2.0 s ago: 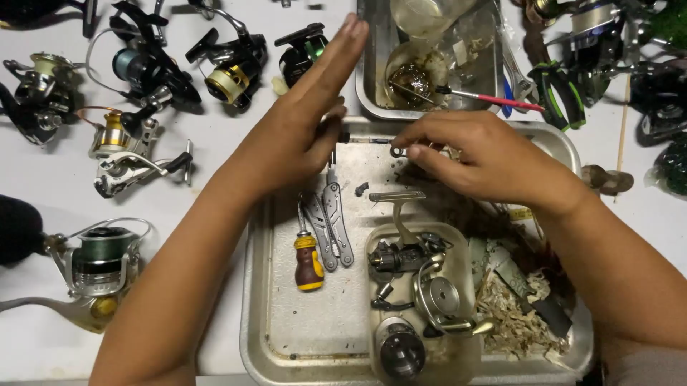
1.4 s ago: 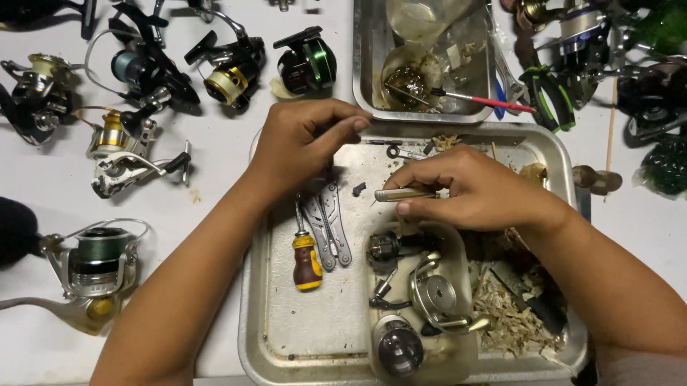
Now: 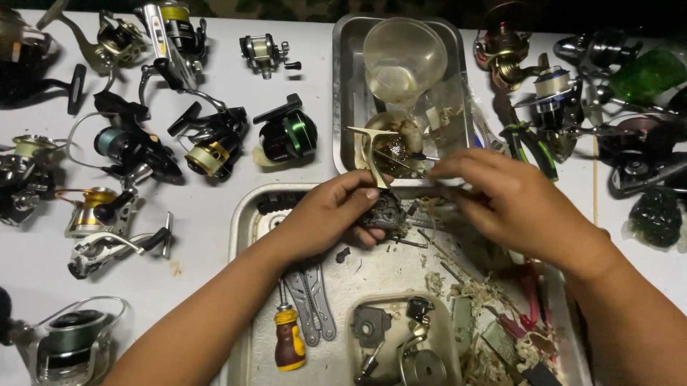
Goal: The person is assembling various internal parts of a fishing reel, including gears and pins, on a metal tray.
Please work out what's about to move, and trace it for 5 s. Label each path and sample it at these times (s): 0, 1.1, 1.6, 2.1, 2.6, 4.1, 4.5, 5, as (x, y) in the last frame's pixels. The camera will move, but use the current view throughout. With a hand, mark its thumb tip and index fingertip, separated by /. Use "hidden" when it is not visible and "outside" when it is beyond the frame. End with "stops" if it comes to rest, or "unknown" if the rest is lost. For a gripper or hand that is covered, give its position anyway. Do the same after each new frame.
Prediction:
dark reel body with gold foot: (381, 204) (374, 194) (368, 192) (369, 199) (348, 177) (223, 146) (201, 129) (187, 117)
left hand: (376, 197)/(387, 194) (356, 175)/(380, 172) (348, 169)/(377, 165) (349, 175)/(380, 167) (322, 159)/(353, 140) (133, 128)/(217, 119) (129, 107)/(203, 106) (114, 95)/(192, 92)
right hand: (453, 203)/(433, 179) (431, 211)/(424, 195) (442, 196)/(449, 174) (433, 208)/(437, 202) (438, 219)/(434, 203) (378, 245)/(369, 231) (283, 239)/(282, 225) (278, 236)/(276, 225)

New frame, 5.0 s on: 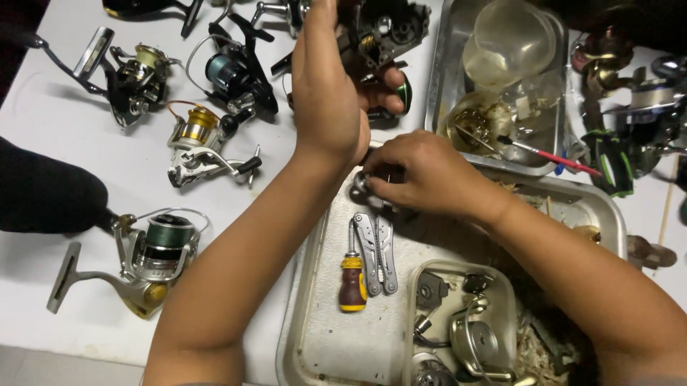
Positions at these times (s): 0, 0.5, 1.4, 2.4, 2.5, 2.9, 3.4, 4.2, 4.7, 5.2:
dark reel body with gold foot: (381, 27) (486, 112) (499, 169) (497, 180) (497, 181) (496, 180) (493, 186) (494, 191) (490, 161) (465, 152)
silver drive gear with shaft: (362, 183) (552, 168) (572, 164) (558, 177) (553, 177) (538, 179) (539, 184) (562, 179) (585, 185) (496, 216)
left hand: outside/(368, 12) (475, 69)/(494, 74) (488, 146)/(500, 146) (495, 164)/(501, 169) (496, 167)/(502, 170) (501, 169)/(503, 171) (502, 178)/(503, 179) (490, 174)/(496, 178) (483, 140)/(491, 139) (451, 134)/(466, 126)
right hand: (368, 182)/(367, 172) (540, 166)/(529, 151) (552, 181)/(539, 151) (512, 206)/(522, 167) (506, 204)/(518, 167) (500, 203)/(508, 173) (500, 207)/(507, 176) (523, 209)/(527, 173) (539, 216)/(547, 174) (465, 237)/(463, 218)

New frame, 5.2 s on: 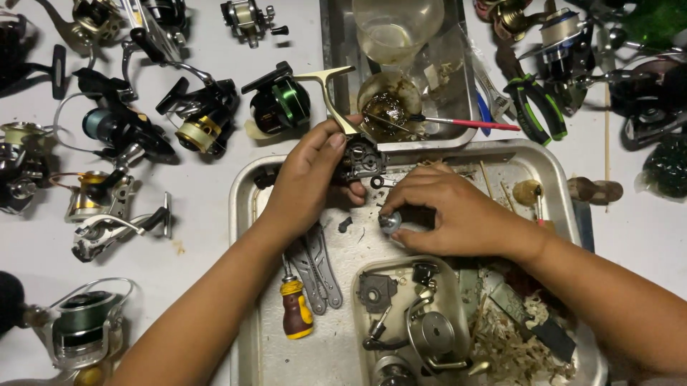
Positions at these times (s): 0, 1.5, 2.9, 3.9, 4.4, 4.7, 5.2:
dark reel body with gold foot: (360, 153) (290, 212) (282, 200) stops
silver drive gear with shaft: (391, 222) (424, 202) (438, 184) (426, 189) (425, 191) stops
left hand: (337, 139)/(360, 122) (287, 213)/(293, 179) (420, 198)/(431, 174) (420, 193)/(416, 182) stops
right hand: (394, 235)/(387, 216) (430, 220)/(419, 196) (437, 195)/(440, 165) (429, 199)/(432, 176) (424, 199)/(428, 182) stops

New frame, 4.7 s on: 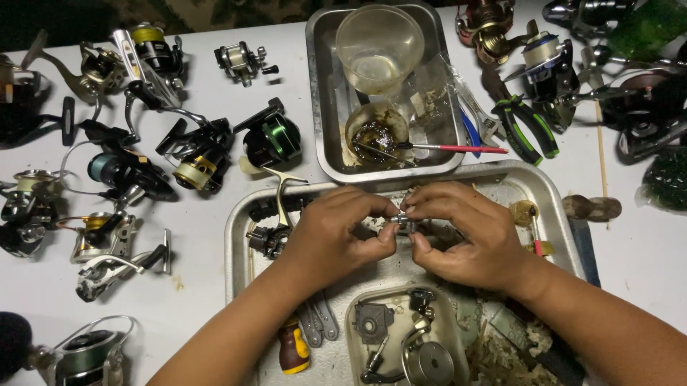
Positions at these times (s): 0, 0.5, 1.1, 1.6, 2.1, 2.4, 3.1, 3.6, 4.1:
silver drive gear with shaft: (405, 222) (401, 223) (416, 212) (428, 203) (415, 206) (410, 203) (403, 208) (410, 203) (413, 196)
left hand: (401, 226)/(395, 214) (397, 224)/(393, 213) (373, 215)/(382, 220) (372, 202)/(380, 204) (375, 196)/(383, 188) (377, 200)/(385, 191) (388, 213)/(386, 195) (383, 209)/(389, 188) (370, 194)/(385, 187)
right hand: (406, 230)/(407, 215) (402, 229)/(405, 214) (413, 230)/(418, 223) (428, 214)/(425, 192) (417, 219)/(417, 194) (413, 216)/(416, 190) (407, 218)/(410, 195) (420, 215)/(416, 188) (425, 202)/(410, 170)

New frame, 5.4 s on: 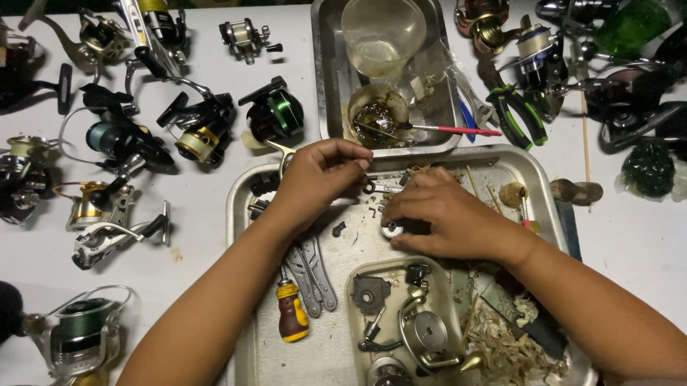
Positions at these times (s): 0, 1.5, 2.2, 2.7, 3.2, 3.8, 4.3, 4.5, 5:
silver drive gear with shaft: (392, 227) (382, 229) (382, 229) (382, 229) (391, 225) (420, 193) (404, 181) stops
left hand: (365, 169)/(368, 154) (367, 180)/(362, 130) (367, 175)/(357, 122) (357, 165)/(374, 151) (352, 162)/(371, 154) (387, 193)/(402, 174) (388, 199)/(394, 174) stops
right hand: (391, 245)/(389, 228) (383, 208)/(372, 174) (381, 210)/(374, 171) (394, 228)/(386, 212) (394, 233)/(394, 225) (414, 199)/(411, 183) (496, 210)/(486, 200) (512, 213)/(509, 198) (499, 236)/(488, 220)

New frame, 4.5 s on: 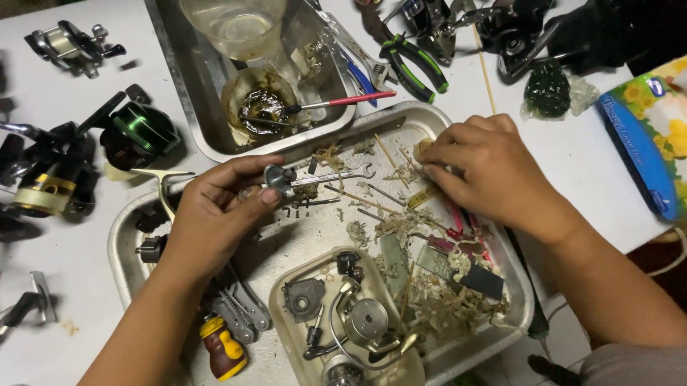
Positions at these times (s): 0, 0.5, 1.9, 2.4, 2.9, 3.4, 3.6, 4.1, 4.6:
silver drive gear with shaft: (279, 181) (283, 181) (284, 182) (275, 187) (263, 205) (264, 220) (265, 222) (265, 220) (279, 231)
left hand: (279, 196)/(282, 163) (283, 199)/(287, 166) (284, 194)/(285, 164) (286, 200)/(287, 162) (297, 212)/(294, 172) (303, 221)/(299, 184) (303, 224)/(303, 188) (302, 222)/(301, 190) (301, 223)/(311, 200)
right hand: (425, 174)/(419, 159) (418, 201)/(404, 187) (475, 277)/(471, 275) (400, 201)/(397, 190) (316, 197)/(303, 182) (327, 189)/(322, 191) (331, 195)/(325, 194) (320, 199)/(312, 194) (337, 201)/(334, 194)

